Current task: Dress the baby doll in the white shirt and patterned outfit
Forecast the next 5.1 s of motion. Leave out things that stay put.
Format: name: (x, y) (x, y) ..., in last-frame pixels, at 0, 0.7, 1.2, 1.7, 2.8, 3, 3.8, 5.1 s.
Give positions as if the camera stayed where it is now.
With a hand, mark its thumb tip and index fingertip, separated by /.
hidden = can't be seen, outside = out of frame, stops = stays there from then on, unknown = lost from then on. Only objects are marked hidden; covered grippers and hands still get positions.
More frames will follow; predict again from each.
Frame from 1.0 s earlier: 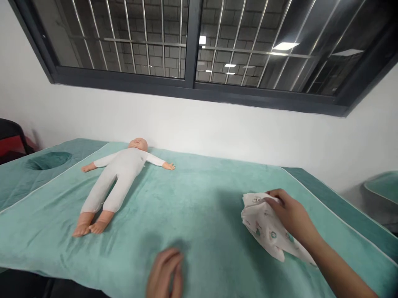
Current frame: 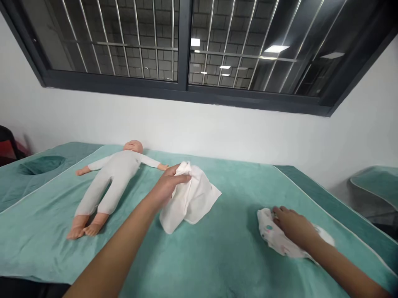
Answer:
white baby shirt with printed sleeves: (190, 197) (176, 196) (189, 190) (197, 189) (193, 201) (192, 199) stops
white baby pants with teal print: (287, 236) (258, 212) stops
left hand: (192, 175)/(190, 174) (152, 171)/(154, 168) (170, 160)/(171, 160) (150, 169)/(161, 167) (167, 172)/(164, 172) (168, 175)/(166, 172) (154, 167)/(153, 169) (173, 181)/(179, 177)
right hand: (271, 218)/(269, 216) (200, 174)/(199, 171) (207, 161)/(213, 167) (241, 169)/(227, 163) (212, 173)/(214, 174) (209, 175)/(211, 174) (230, 172)/(232, 175) (176, 183)/(174, 178)

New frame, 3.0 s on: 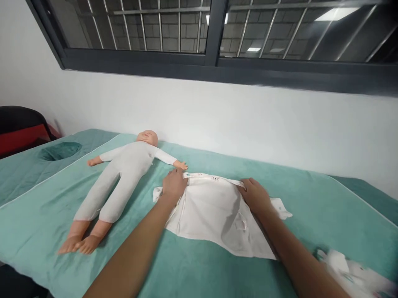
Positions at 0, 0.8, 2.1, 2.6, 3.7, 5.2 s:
left hand: (185, 177)/(183, 172) (168, 166)/(167, 167) (191, 186)/(198, 181) (184, 175)/(184, 179) (176, 180)/(180, 179) (167, 178)/(170, 171)
right hand: (239, 183)/(242, 180) (272, 183)/(273, 186) (194, 189)/(193, 181) (191, 179)/(193, 175) (192, 179)/(190, 178) (182, 234)/(178, 230)

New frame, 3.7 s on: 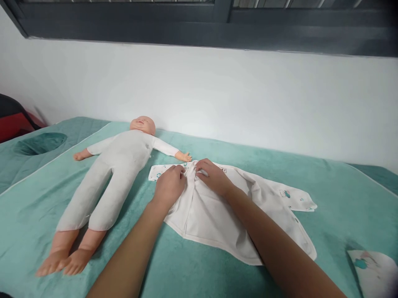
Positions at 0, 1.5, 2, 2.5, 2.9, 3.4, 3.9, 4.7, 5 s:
white baby shirt with printed sleeves: (224, 214) (228, 210) (228, 214) (225, 214) (225, 213) (227, 212) (225, 211) (220, 205) (218, 204)
left hand: (180, 176)/(184, 173) (169, 174)/(172, 166) (220, 197)/(219, 186) (249, 197)/(254, 195) (240, 180)/(246, 178) (249, 181)/(248, 170) (253, 182)/(247, 165) stops
right hand: (199, 173)/(196, 172) (192, 245)/(186, 239) (289, 214)/(293, 224) (298, 222)/(276, 209) (296, 240)/(271, 214) (298, 223)/(287, 207) (299, 219)/(294, 213) (310, 192)/(311, 188) (313, 193)/(313, 189)

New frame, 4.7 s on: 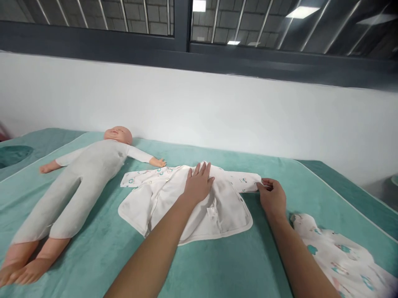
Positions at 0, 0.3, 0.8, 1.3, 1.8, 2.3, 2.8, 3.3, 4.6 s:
white baby shirt with printed sleeves: (190, 203) (188, 202) (189, 201) (186, 201) (188, 204) (189, 204) (188, 204) (191, 206) (188, 212)
left hand: (213, 178)/(210, 164) (214, 177)/(210, 164) (215, 178)/(211, 166) (215, 180)/(212, 168) (216, 221)/(218, 208) (222, 244)/(223, 244) (220, 243)/(227, 236) (225, 244)/(230, 235) (166, 232)/(173, 223)
right hand: (259, 183)/(261, 180) (260, 183)/(261, 180) (249, 186)/(250, 187) (218, 226)/(214, 229) (234, 224)/(227, 224) (221, 221)/(229, 224) (245, 240)/(236, 226) (247, 238)/(239, 228) (238, 257)/(227, 246)

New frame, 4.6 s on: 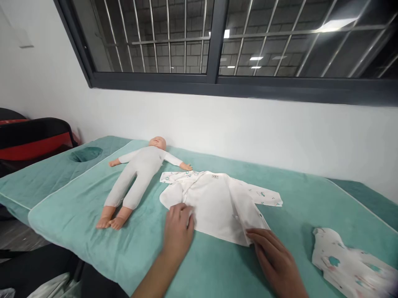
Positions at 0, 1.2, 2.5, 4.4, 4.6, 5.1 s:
baby doll with white cloth body: (144, 162) (144, 162) (144, 162) (227, 191) (230, 194) (227, 194)
white baby shirt with printed sleeves: (213, 205) (214, 204) (217, 205) (201, 204) (201, 204) (196, 209)
left hand: (197, 217)/(202, 211) (177, 209)/(177, 210) (166, 199)/(169, 196) (214, 204)/(215, 191) (218, 206)/(220, 199) (190, 176)/(188, 180)
right hand: (255, 246)/(245, 236) (188, 204)/(184, 194) (189, 186)/(187, 189) unknown

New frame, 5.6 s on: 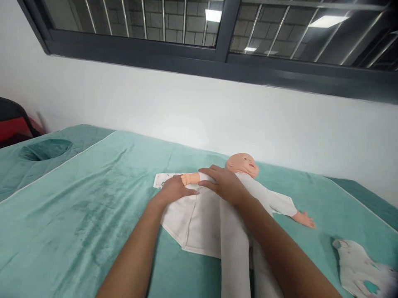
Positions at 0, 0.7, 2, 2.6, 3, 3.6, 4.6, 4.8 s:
baby doll with white cloth body: (244, 203) (245, 203) (237, 197) (221, 196) (223, 198) (222, 201) (219, 203) (214, 195)
white baby shirt with printed sleeves: (202, 222) (201, 220) (205, 219) (202, 184) (213, 188) (211, 207) (204, 198) (204, 198)
left hand: (195, 190)/(193, 183) (209, 183)/(207, 182) (195, 179)/(196, 187) (200, 161)/(204, 168) (237, 184)/(238, 192) (195, 237)/(201, 235) (265, 203)/(265, 196) (264, 195)/(274, 190)
right hand: (201, 182)/(199, 175) (206, 183)/(205, 186) (257, 195)/(252, 189) (237, 201)/(235, 190) (238, 200)/(232, 191) (240, 199)/(233, 192) (241, 204)/(232, 191) (241, 211)/(230, 203)

